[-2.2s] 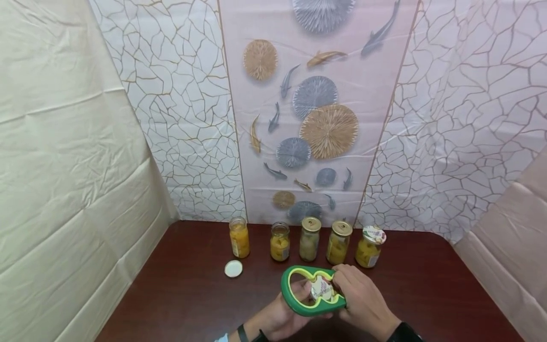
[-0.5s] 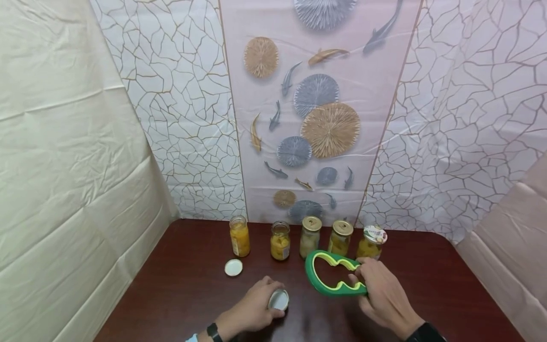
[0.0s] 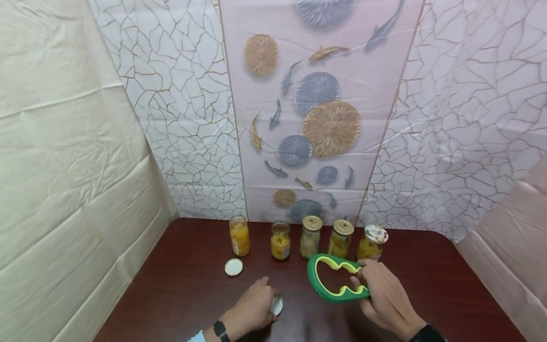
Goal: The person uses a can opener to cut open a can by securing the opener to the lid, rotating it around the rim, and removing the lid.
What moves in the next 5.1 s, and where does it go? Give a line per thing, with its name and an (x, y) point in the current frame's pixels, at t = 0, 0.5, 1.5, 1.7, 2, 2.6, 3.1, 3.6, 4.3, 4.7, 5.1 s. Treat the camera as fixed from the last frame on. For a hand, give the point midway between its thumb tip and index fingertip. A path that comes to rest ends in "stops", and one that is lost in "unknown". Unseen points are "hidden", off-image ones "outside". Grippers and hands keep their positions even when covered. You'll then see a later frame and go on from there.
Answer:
green and yellow jar opener: (342, 280) (336, 281) (338, 286) (340, 286) (340, 289) (345, 284) (360, 272) (374, 265) (373, 262) (363, 256) (361, 254)
white patterned jar lid: (275, 305) (278, 298) (282, 272) (280, 270) (280, 268) (280, 270) (276, 268) stops
left hand: (285, 309) (289, 302) (292, 273) (291, 271) (290, 267) (289, 266) (281, 285) (278, 288) (304, 259) (314, 237) (320, 235)
right hand: (361, 279) (355, 279) (360, 284) (360, 285) (362, 287) (372, 290) (385, 280) (399, 282) (399, 278) (391, 269) (388, 269)

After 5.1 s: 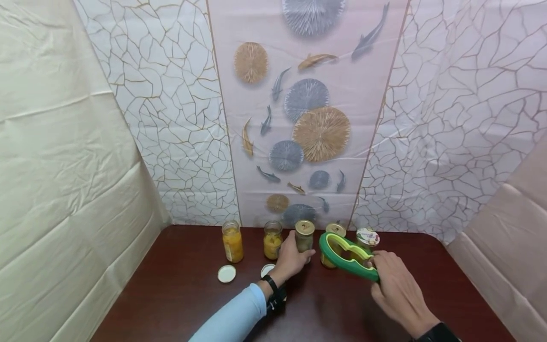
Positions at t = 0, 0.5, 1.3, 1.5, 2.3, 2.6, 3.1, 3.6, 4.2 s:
green and yellow jar opener: (352, 257) (351, 258) (322, 254) (320, 256) (322, 261) (323, 264) (325, 277) (326, 279) (338, 268)
glass jar of pale fruit: (304, 244) (306, 249) (315, 274) (315, 276) (317, 280) (316, 284) (320, 300) (321, 301) (311, 295)
gold jar lid: (304, 227) (307, 231) (324, 253) (325, 254) (327, 262) (329, 263) (331, 274) (332, 276) (344, 267)
left hand: (313, 239) (316, 242) (331, 263) (330, 264) (332, 274) (331, 275) (334, 287) (335, 290) (321, 287)
right hand: (379, 271) (379, 270) (353, 256) (351, 258) (356, 269) (357, 270) (359, 275) (360, 277) (370, 271)

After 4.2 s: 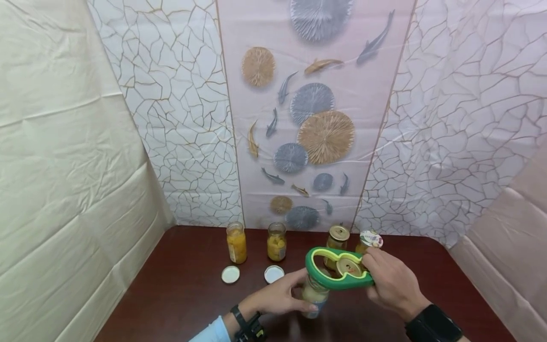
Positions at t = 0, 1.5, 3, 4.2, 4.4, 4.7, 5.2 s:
green and yellow jar opener: (343, 269) (355, 279) (355, 281) (358, 287) (359, 287) (354, 287) (335, 302)
glass jar of pale fruit: (315, 295) (307, 265) (311, 243) stops
gold jar lid: (349, 268) (361, 279) (360, 281) (364, 287) (364, 287) (359, 288) (341, 300)
left hand: (325, 288) (319, 259) (316, 236) (315, 270) (311, 281) (313, 282) (344, 287)
right hand: (374, 272) (388, 287) (385, 289) (389, 293) (390, 295) (384, 295) (364, 306)

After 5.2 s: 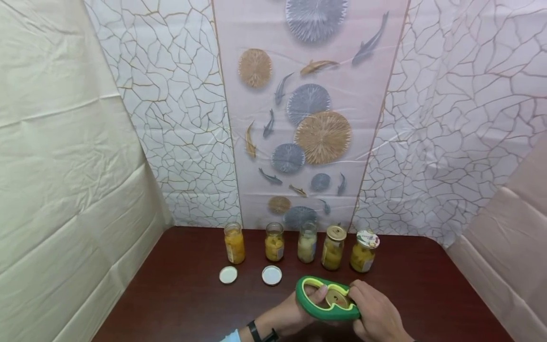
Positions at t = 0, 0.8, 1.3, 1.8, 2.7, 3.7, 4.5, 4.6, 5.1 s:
green and yellow jar opener: (332, 301) (329, 298) (350, 290) (354, 290) (353, 298) (350, 296) (347, 298) (345, 295) (356, 284)
gold jar lid: (338, 299) (333, 297) (304, 296) (300, 293) (311, 305) (311, 295) (308, 284) (308, 283) (306, 276)
left hand: (340, 286) (339, 282) (314, 281) (315, 290) (320, 310) (315, 295) (314, 279) (314, 280) (317, 275)
right hand: (360, 305) (357, 301) (378, 298) (382, 299) (378, 305) (375, 302) (372, 305) (372, 304) (384, 295)

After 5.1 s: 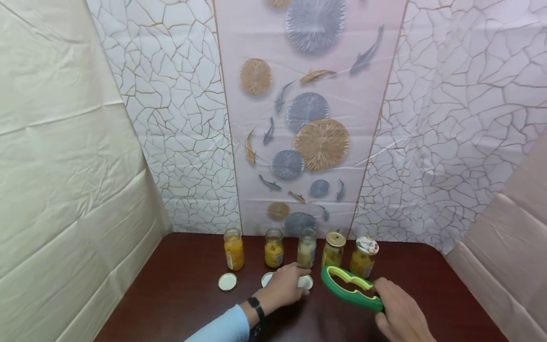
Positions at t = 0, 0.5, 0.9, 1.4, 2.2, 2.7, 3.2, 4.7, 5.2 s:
green and yellow jar opener: (356, 290) (374, 282) (375, 275) (375, 274) (360, 266) (335, 267) (334, 269) (339, 279) (350, 276)
glass jar of yellow fruit: (332, 256) (332, 256) (332, 256) (333, 255) (333, 275) (326, 287) (326, 289) (325, 308) (318, 303)
gold jar lid: (335, 239) (335, 239) (335, 239) (336, 238) (340, 257) (337, 266) (340, 270) (346, 278) (356, 276)
left hand: (316, 280) (306, 290) (329, 269) (339, 251) (344, 273) (339, 284) (341, 285) (334, 298) (327, 296)
right hand: (383, 301) (400, 295) (401, 288) (400, 288) (389, 276) (369, 269) (367, 275) (370, 276) (381, 276)

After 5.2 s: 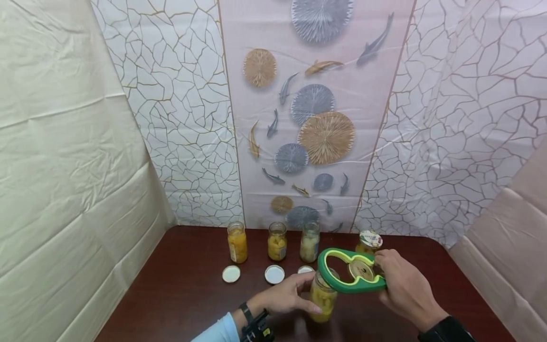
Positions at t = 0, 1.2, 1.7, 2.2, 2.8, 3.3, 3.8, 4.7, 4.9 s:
green and yellow jar opener: (355, 271) (358, 281) (354, 283) (352, 283) (352, 281) (352, 283) (342, 290) stops
glass jar of yellow fruit: (323, 297) (332, 260) (333, 254) (336, 248) stops
gold jar lid: (361, 271) (363, 282) (360, 283) (357, 282) (358, 281) (357, 283) (347, 290) (344, 293) (343, 292)
left hand: (331, 291) (339, 260) (339, 250) (343, 246) (335, 251) (327, 284) (336, 292) (352, 286) (351, 286)
right hand: (386, 271) (389, 283) (386, 284) (383, 285) (383, 284) (382, 286) (370, 291) (368, 295) (373, 295)

